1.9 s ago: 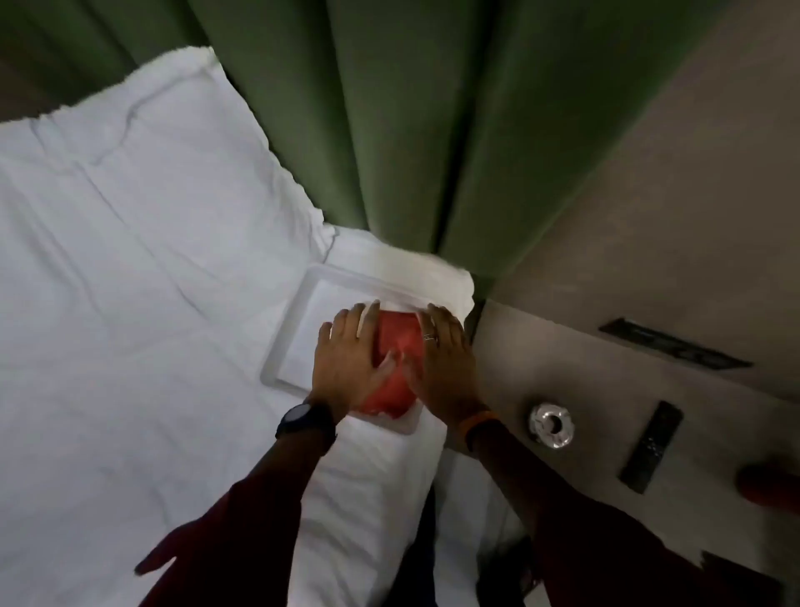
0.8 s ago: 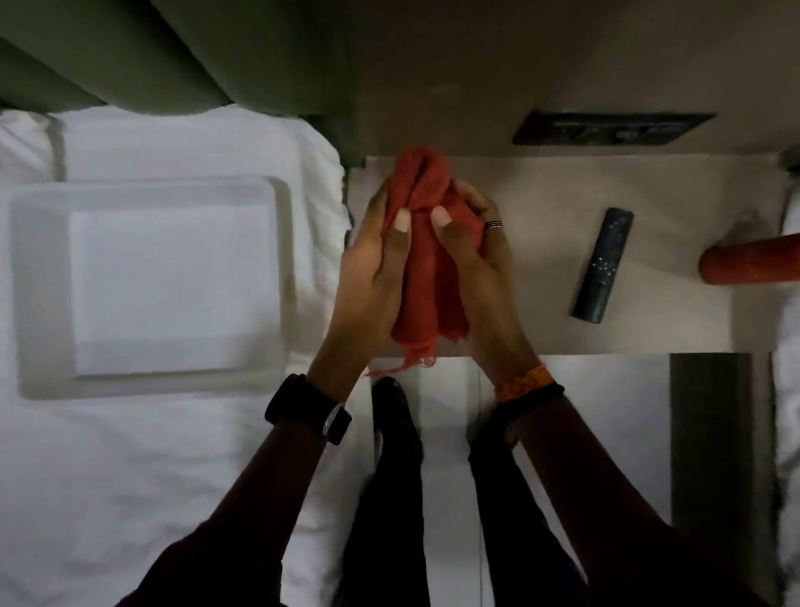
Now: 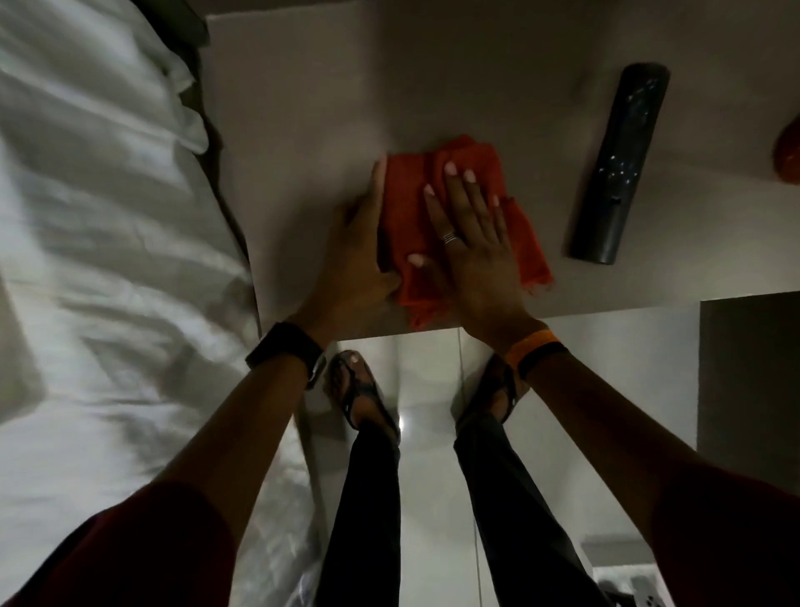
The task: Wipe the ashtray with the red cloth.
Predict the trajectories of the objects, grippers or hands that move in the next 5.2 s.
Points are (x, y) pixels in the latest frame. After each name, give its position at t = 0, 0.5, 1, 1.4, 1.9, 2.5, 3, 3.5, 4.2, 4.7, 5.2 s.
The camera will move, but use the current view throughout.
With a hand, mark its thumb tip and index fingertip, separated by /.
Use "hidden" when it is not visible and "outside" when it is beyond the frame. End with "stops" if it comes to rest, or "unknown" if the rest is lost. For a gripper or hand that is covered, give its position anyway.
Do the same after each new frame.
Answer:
red cloth: (456, 225) (468, 210) (464, 205) (490, 257) (479, 258) (486, 240) (493, 246) (488, 243) (495, 207) (536, 293) (681, 235)
round metal ashtray: hidden (404, 232) (401, 229) (414, 231) (400, 240) (405, 239) (411, 245) (404, 233) (410, 235) (431, 233) (430, 233)
left hand: (409, 257)/(376, 166) (445, 250)/(388, 161) (433, 238)/(382, 162) (450, 281)/(378, 222) (428, 257)/(402, 198) (419, 250)/(397, 198) (429, 291)/(389, 220) (428, 283)/(398, 175) (436, 272)/(395, 187) (446, 269)/(406, 186) (608, 206)/(609, 196)
right hand: (419, 245)/(438, 187) (435, 215)/(444, 171) (433, 212)/(439, 170) (467, 261)/(476, 220) (424, 295)/(431, 248) (432, 252)/(449, 205) (449, 260)/(457, 218) (431, 284)/(443, 240) (444, 223)/(458, 180) (552, 300)/(534, 291) outside/(789, 170)

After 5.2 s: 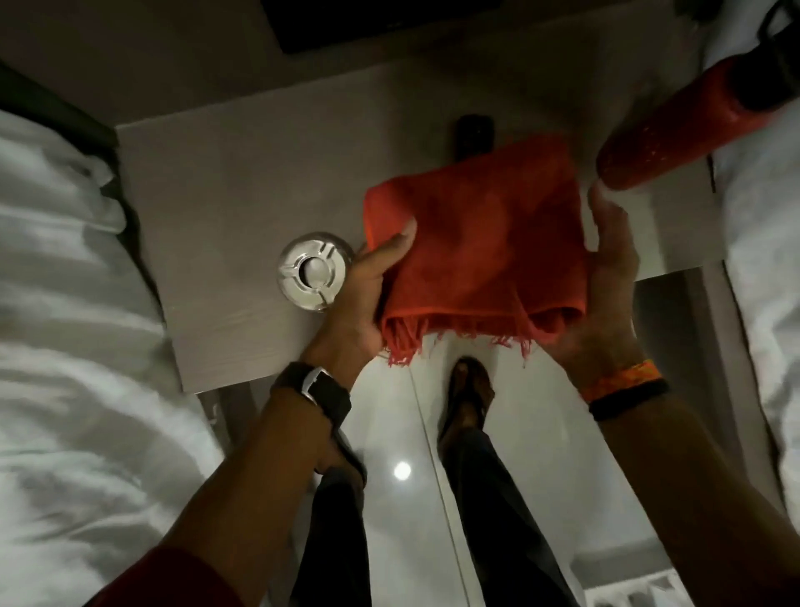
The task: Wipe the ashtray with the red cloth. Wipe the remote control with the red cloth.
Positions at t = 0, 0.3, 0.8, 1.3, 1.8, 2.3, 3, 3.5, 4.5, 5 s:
red cloth: (478, 244) (461, 186) (537, 206) (495, 196) (443, 192) (499, 156) (466, 181) (515, 255) (501, 357) (544, 373)
black remote control: (474, 135) (474, 135) (474, 135) (473, 160) (435, 144) (472, 204) (471, 267) (430, 227) (451, 204) (456, 206)
left hand: (418, 230)/(429, 222) (457, 191)/(488, 189) (451, 167)/(452, 165) (459, 146)/(474, 152) (417, 179)/(459, 193) (467, 190)/(473, 199) (443, 226)/(469, 237) (414, 195)/(437, 202) (430, 167)/(435, 180) (441, 163)/(421, 170)
right hand: (563, 202)/(529, 185) (443, 247)/(440, 192) (552, 186)/(556, 187) (504, 168)/(492, 168) (439, 233)/(445, 190) (543, 119)/(517, 120) (466, 160)/(473, 148) (512, 203)/(513, 168) (543, 360)/(516, 356) (583, 340)/(567, 326)

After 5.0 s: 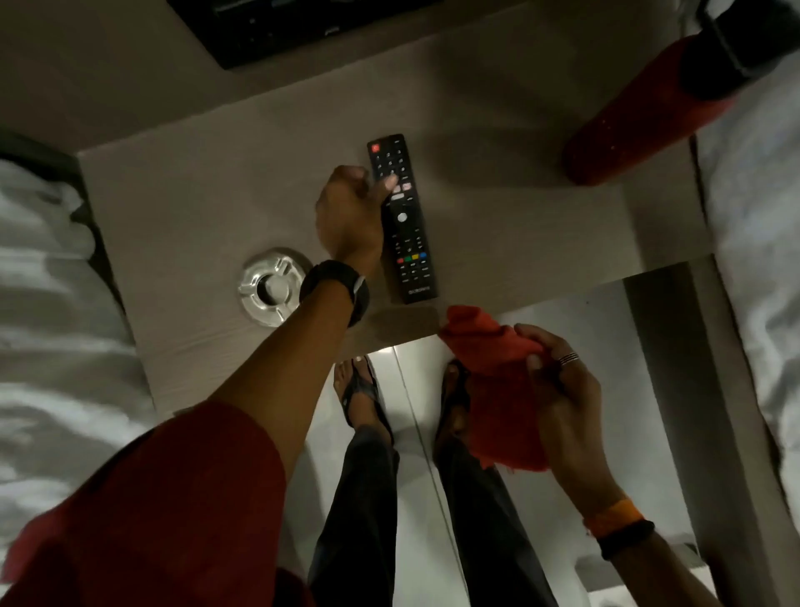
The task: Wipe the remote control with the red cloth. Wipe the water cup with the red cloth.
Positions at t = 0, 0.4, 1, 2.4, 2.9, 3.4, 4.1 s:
red cloth: (500, 388) (655, 294) (617, 115) (653, 109) (675, 122) (667, 133) (687, 74)
black remote control: (401, 218) (430, 214) stops
red water bottle with black lid: (662, 106) (691, 88) (570, 77) (591, 85) (578, 114) (593, 127) (596, 88)
left hand: (389, 172)/(371, 180) (751, 121)/outside outside/(636, 14) (671, 27)/(642, 0) (621, 17)/outside (659, 117)/(683, 8) outside/(609, 22)
right hand: (538, 353)/(525, 337) (729, 252)/(726, 250) (690, 68)/(669, 65) (686, 56)/(663, 45) (696, 118)/(699, 76) (711, 96)/(662, 108) (695, 63)/(669, 51)

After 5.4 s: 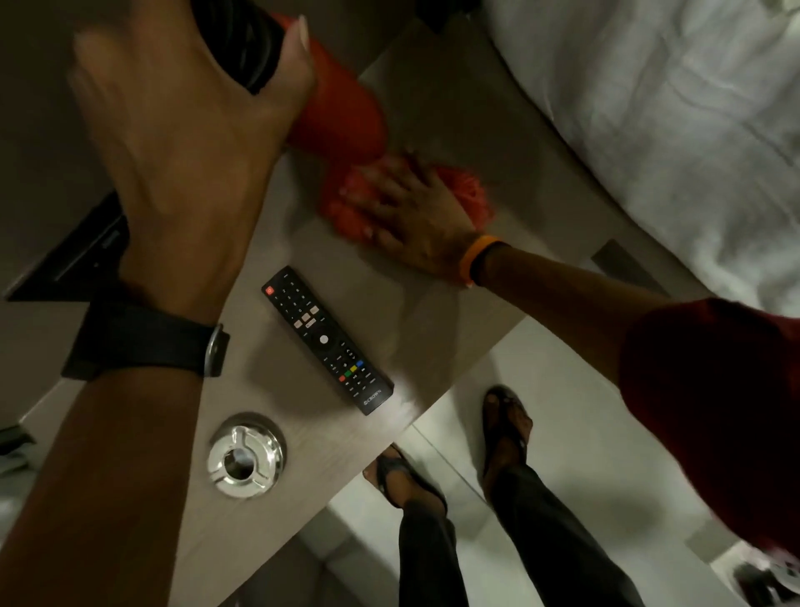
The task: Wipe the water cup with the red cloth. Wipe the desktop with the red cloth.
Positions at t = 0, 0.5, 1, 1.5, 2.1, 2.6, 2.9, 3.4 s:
red cloth: hidden (507, 191) (526, 326) (452, 348) (341, 267) (328, 321) (404, 390) (430, 435)
black remote control: (326, 339) (326, 339) (326, 339) (326, 339) (261, 370) (217, 352) (291, 334) (337, 324)
red water bottle with black lid: (306, 88) (358, 125) (442, 181) (474, 164) stops
left hand: outside (376, 80)/(309, 40) (492, 183)/(484, 109) (323, 297)/(269, 253) (270, 352)/(201, 350) (205, 323)/(191, 324) (285, 305)/(265, 309) (344, 297)/(305, 309)

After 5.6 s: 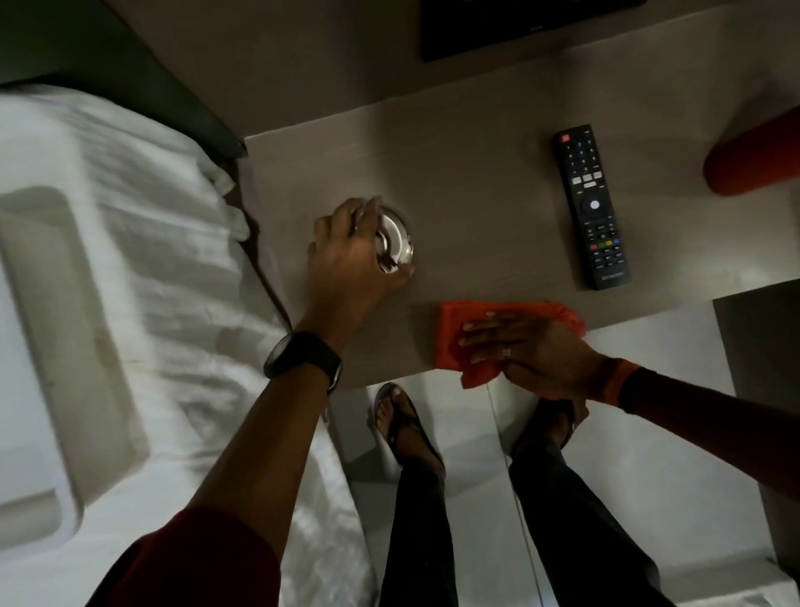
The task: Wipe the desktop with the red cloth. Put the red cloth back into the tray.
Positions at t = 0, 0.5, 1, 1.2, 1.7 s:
red cloth: (500, 335) (505, 334) (513, 331) (384, 326) outside
round metal ashtray: (382, 240) (427, 243) (414, 245) stops
left hand: (412, 270)/(377, 200) (447, 283)/(428, 216) (445, 304)/(397, 261) (306, 311)/(269, 268) outside

